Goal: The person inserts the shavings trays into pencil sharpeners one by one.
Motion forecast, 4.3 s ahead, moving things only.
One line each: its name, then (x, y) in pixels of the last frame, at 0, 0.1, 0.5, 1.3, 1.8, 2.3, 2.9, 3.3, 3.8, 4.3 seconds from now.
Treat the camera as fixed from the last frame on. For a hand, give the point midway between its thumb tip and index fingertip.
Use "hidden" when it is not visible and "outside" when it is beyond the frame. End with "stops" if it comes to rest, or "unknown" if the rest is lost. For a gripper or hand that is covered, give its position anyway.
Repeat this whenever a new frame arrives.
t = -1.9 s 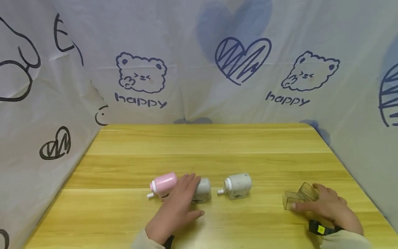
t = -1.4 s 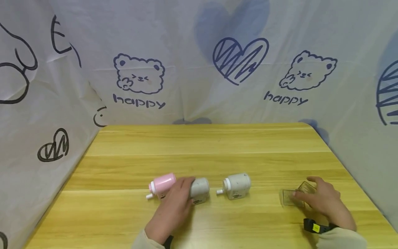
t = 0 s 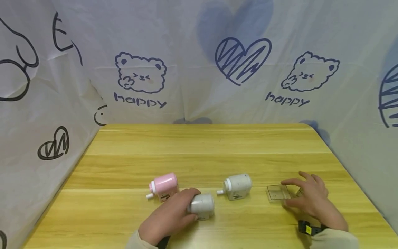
gray pencil sharpener: (201, 206) (202, 207) (204, 210) (206, 212) (208, 212) (208, 213) stops
clear shavings tray: (278, 193) (276, 192) (263, 200) (240, 214) (236, 220) (228, 221) stops
left hand: (198, 201) (198, 202) (200, 205) (202, 206) (203, 207) (203, 208) stops
right hand: (277, 189) (275, 189) (266, 195) (246, 209) (241, 214) (233, 216) (230, 216) stops

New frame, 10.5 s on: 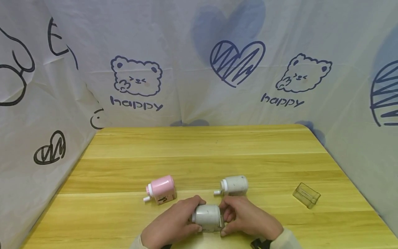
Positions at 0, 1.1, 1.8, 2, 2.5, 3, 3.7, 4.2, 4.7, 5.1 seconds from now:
gray pencil sharpener: (207, 217) (207, 217) (207, 217) (208, 218) (207, 216) (197, 190) (196, 185) stops
left hand: (202, 213) (202, 213) (202, 213) (203, 213) (201, 213) (195, 192) (214, 192) (232, 193) (223, 180) (222, 188)
right hand: (218, 217) (216, 218) (214, 218) (213, 218) (212, 215) (218, 213) (250, 186) (295, 173) (296, 186) (297, 189)

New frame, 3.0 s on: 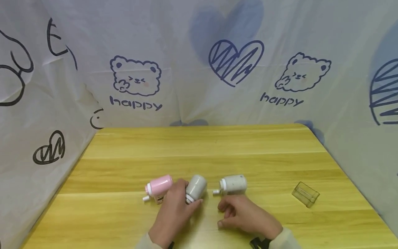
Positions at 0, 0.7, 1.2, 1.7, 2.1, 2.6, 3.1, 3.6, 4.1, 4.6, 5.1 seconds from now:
speckled gray pencil sharpener: (233, 186) (233, 186) (233, 186) (234, 186) (233, 192) (222, 206) (220, 209) (220, 208) (219, 205) stops
clear shavings tray: (305, 194) (305, 194) (305, 194) (301, 192) (300, 192) (283, 187) (254, 193) (240, 203) (238, 205) stops
left hand: (194, 191) (213, 191) (231, 192) (223, 179) (221, 188) (214, 202) (214, 202) (213, 201) (212, 199) stops
right hand: (217, 213) (249, 185) (294, 172) (295, 185) (297, 189) (283, 184) (254, 188) (243, 198) (242, 201) (241, 201) (241, 204)

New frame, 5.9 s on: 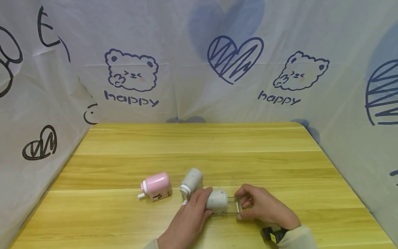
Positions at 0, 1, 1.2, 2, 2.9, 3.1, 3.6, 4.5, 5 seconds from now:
right hand: (233, 202) (231, 198) (231, 198) (226, 199) (224, 200) (223, 200) (223, 200) (222, 202) (220, 203)

